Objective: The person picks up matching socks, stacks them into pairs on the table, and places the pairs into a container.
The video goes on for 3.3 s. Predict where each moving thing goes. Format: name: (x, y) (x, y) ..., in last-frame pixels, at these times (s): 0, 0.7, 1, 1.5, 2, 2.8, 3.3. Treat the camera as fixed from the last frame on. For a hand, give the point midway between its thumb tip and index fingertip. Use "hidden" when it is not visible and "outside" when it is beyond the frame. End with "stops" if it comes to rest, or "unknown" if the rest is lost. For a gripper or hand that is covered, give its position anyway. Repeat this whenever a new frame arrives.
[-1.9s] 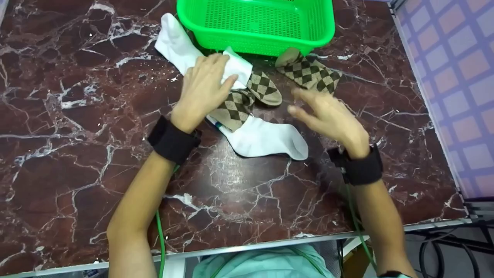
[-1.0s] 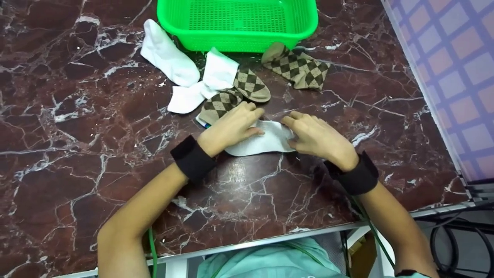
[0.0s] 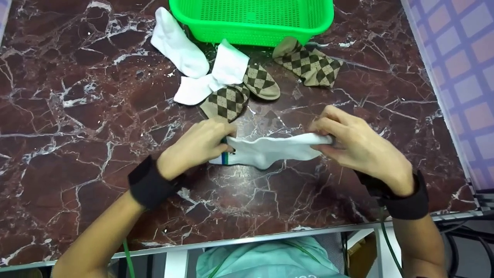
white sock with striped cuff: (266, 151) (262, 154) (259, 152) stops
left hand: (229, 143) (217, 136) (216, 132) (216, 138) (213, 138) (194, 87) (154, 21)
right hand: (312, 139) (315, 136) (312, 141) (302, 141) (301, 138) (304, 119) (296, 122)

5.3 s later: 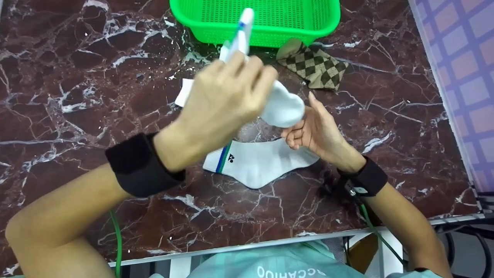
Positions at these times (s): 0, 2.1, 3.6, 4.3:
white sock with striped cuff: (270, 94) (306, 154) (262, 159) (262, 159)
left hand: (257, 74) (264, 126) (224, 143) (222, 145)

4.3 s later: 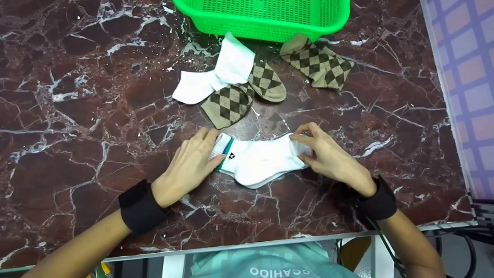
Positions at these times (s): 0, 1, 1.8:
white sock with striped cuff: (261, 184) (261, 184) (260, 158)
white sock with striped cuff: (260, 160) (262, 160) (263, 142)
left hand: (219, 144) (219, 141) (218, 127)
right hand: (293, 144) (301, 143) (303, 131)

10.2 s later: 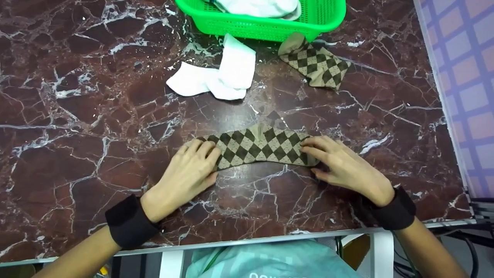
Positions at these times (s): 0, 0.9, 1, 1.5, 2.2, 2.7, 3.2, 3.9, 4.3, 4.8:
brown argyle sock: (259, 146) (262, 147) (263, 147) (261, 155) (265, 158) (265, 151) stops
left hand: (214, 157) (202, 144) (201, 143) (199, 142) (210, 139) (209, 129) (210, 126) (237, 120) (245, 128) (247, 129)
right hand: (304, 157) (313, 147) (316, 147) (330, 146) (317, 140) (312, 132) (309, 132) (305, 93) (290, 52) (289, 45)

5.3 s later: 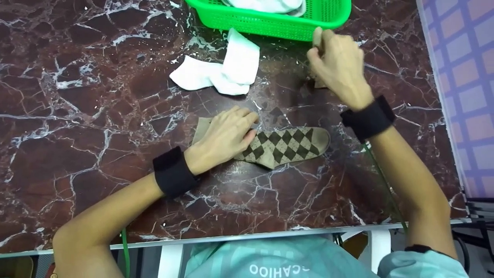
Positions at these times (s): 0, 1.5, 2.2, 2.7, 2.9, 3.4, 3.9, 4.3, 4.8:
brown argyle sock: (319, 58) (348, 80) (291, 125) (271, 146) (270, 146) (268, 146) (269, 147) stops
left hand: (252, 123) (272, 102) (226, 108) (210, 127) (208, 126) (204, 126) (232, 138) (269, 147) (265, 148)

